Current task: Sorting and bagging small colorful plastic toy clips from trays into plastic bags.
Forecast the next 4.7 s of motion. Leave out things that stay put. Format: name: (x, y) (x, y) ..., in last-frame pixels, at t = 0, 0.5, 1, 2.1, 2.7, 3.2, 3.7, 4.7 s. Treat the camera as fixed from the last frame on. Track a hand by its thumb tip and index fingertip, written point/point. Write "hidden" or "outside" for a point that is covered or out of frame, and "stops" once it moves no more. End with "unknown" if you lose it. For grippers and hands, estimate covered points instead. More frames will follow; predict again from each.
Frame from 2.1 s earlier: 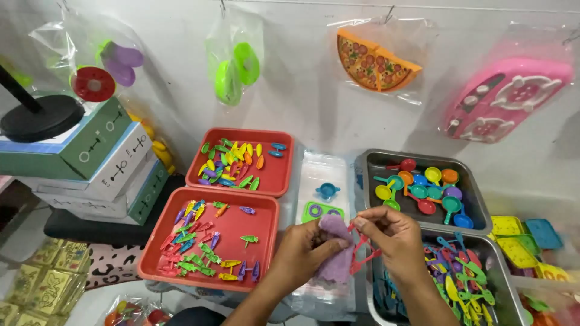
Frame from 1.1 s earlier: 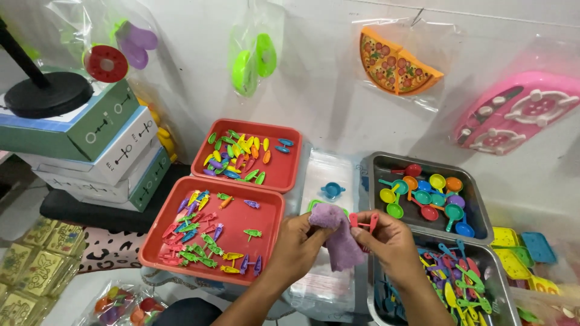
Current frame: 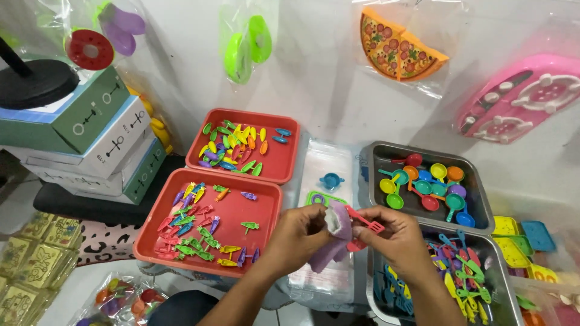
purple cloth: (333, 235) (331, 234) (328, 225) (343, 232) (346, 237) (330, 208) (330, 211) (326, 228)
red toy cutlery set: (362, 228) (352, 227) (364, 226) (369, 234) (369, 233) (348, 185) (361, 201) (346, 210)
left hand: (338, 235)/(337, 231) (333, 230)/(339, 221) (329, 230)/(336, 219) (341, 232)/(345, 228) (346, 232)/(350, 216) (323, 207)/(325, 194) (329, 217)/(331, 199) (316, 205)/(324, 215)
right hand: (357, 234)/(353, 218) (358, 229)/(356, 215) (373, 217)/(368, 208) (366, 218)/(366, 207) (361, 231)/(345, 212) (360, 212)/(354, 205) (355, 224)/(353, 215) (365, 231)/(362, 226)

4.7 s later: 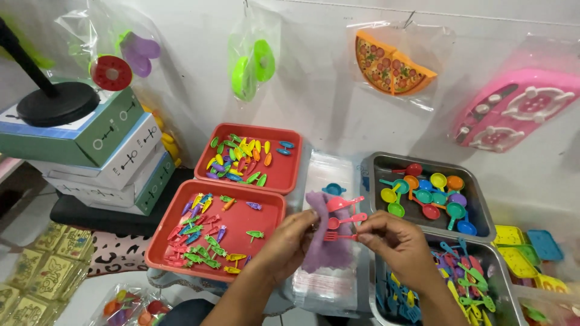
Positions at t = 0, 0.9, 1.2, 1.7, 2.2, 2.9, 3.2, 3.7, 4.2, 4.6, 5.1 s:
purple cloth: (324, 237) (330, 237) (331, 233) (332, 234) (317, 213) (333, 245) (332, 237) (325, 227) (340, 254) (340, 259) (336, 246)
red toy cutlery set: (343, 220) (356, 228) (354, 230) (356, 231) (357, 228) (353, 261) (351, 265) (369, 247) (364, 260) (360, 267) (370, 229)
left hand: (315, 215)/(323, 225) (337, 236)/(338, 224) (338, 234)/(336, 221) (340, 236)/(335, 222) (306, 207)/(317, 208) (339, 247)/(342, 238) (342, 238)/(338, 239) (314, 217)/(330, 212) (344, 240)/(346, 244) (341, 245)/(344, 246) (338, 234)/(335, 237)
right hand: (362, 240)/(359, 235) (362, 228)/(359, 221) (355, 231)/(352, 218) (355, 232)/(353, 221) (375, 225)/(375, 209) (357, 238)/(351, 223) (355, 239)/(349, 229) (377, 226)/(375, 218) (358, 230)/(355, 221) (357, 237)/(349, 229) (381, 213)/(372, 206)

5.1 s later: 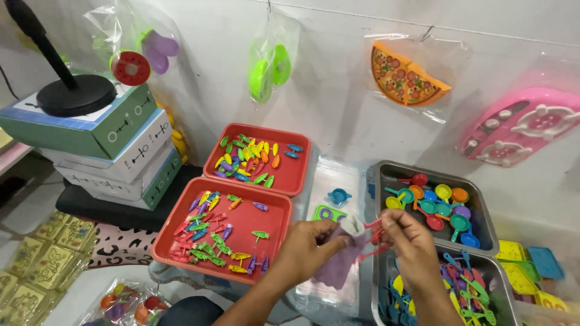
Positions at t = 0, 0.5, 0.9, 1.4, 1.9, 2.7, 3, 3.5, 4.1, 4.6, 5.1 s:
purple cloth: (343, 254) (227, 178) (149, 171) (143, 169) (141, 171) (264, 187) (343, 226) (351, 242) (351, 243) (352, 240) (335, 220)
red toy cutlery set: (375, 238) (356, 257) (336, 255) stops
yellow toy corn pair: hidden hidden hidden hidden (243, 148) (301, 193) (363, 216) (360, 235) (363, 237) (359, 227) (376, 234)
left hand: (344, 242)/(341, 244) (218, 171)/(226, 172) (128, 160)/(144, 167) (120, 167)/(135, 168) (118, 163)/(137, 170) (253, 186)/(270, 183) (324, 229)/(350, 220) (349, 246)/(352, 231) (346, 241)/(352, 228) (347, 241)/(349, 230) (324, 224)/(336, 216)
right hand: (387, 223)/(378, 216) (366, 237)/(362, 237) (364, 217)/(363, 204) (281, 175)/(279, 161) (235, 155)/(247, 144) (306, 203)/(306, 175) (359, 227)/(362, 208) (364, 250)/(358, 230) (363, 247)/(356, 229) (365, 243)/(363, 219) (382, 239)/(381, 223)

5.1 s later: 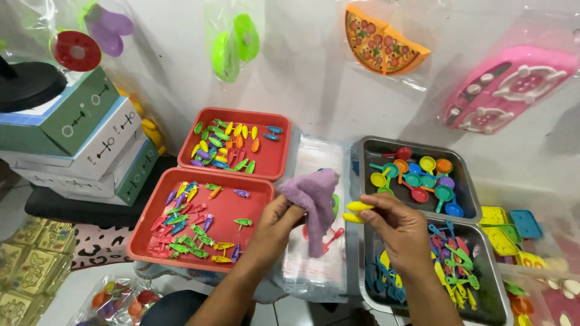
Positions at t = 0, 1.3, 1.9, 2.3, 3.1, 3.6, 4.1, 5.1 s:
purple cloth: (314, 201) (335, 244) (341, 236) (348, 238) (328, 223) (147, 155) (97, 156) (105, 161)
yellow toy corn pair: (357, 212) hidden (346, 208) (346, 209) (365, 201) (348, 202) (329, 198) (329, 198)
left hand: (302, 207)/(315, 196) (333, 227)/(337, 217) (334, 230)/(332, 216) (326, 222)/(333, 213) (316, 220)/(323, 216) (82, 179)/(129, 134) (66, 153)/(87, 153) (73, 159)/(89, 153)
right hand: (363, 216)/(362, 200) (342, 231)/(331, 211) (345, 225)/(343, 205) (339, 234)/(338, 211) (360, 213)/(357, 200) (344, 215)/(343, 206) (265, 211)/(261, 197) (198, 210)/(201, 203)

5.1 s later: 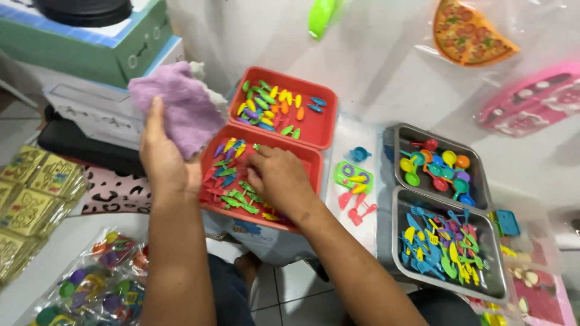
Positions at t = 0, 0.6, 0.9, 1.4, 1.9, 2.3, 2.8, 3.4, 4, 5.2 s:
purple cloth: (179, 106) (366, 160) (391, 188) (395, 201) (394, 205) (392, 200) (391, 201) (388, 200) (391, 208) (399, 222)
red toy carrot pair: hidden (382, 153) (394, 177) (386, 196) (386, 194) (386, 193) (384, 196) (383, 191) (393, 209) (393, 212)
left hand: (156, 97)/(160, 94) (343, 157)/(375, 145) (390, 191)/(390, 175) (386, 196)/(390, 194) (389, 208)/(390, 193) (385, 195)/(390, 193) (385, 198)/(389, 195) (383, 206)/(388, 191) (389, 206)/(397, 193) (401, 214)/(397, 208)
right hand: (249, 174)/(252, 168) (401, 159)/(393, 150) (410, 185)/(402, 175) (403, 206)/(397, 192) (398, 206)/(401, 185) (397, 204)/(400, 182) (395, 211)/(405, 179) (401, 201)/(400, 187) (414, 208)/(406, 195) (399, 213)/(393, 202)

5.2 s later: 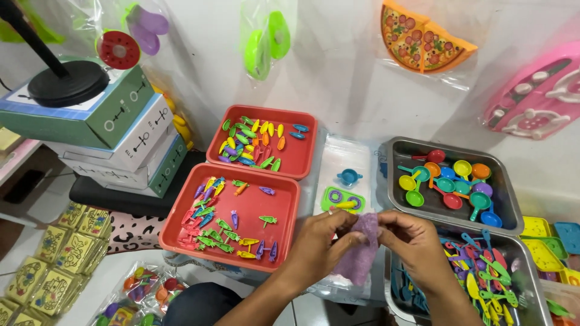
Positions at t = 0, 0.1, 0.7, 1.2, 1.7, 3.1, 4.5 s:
purple cloth: (361, 249) (362, 251) (339, 211) (283, 180) (342, 224) outside (277, 178)
red toy carrot pair: (380, 232) (382, 233) (384, 215) (328, 223) stops
left hand: (362, 240)/(359, 232) (364, 243)/(359, 237) (327, 203)/(335, 191) (274, 174)/(280, 172) (333, 229)/(339, 229) (348, 320)/(353, 306) (257, 169)/(269, 173)
right hand: (377, 235)/(370, 223) (377, 236)/(371, 224) (397, 210)/(392, 204) (369, 217)/(368, 201) (366, 235)/(366, 228) (413, 320)/(407, 307) (466, 175)/(469, 169)

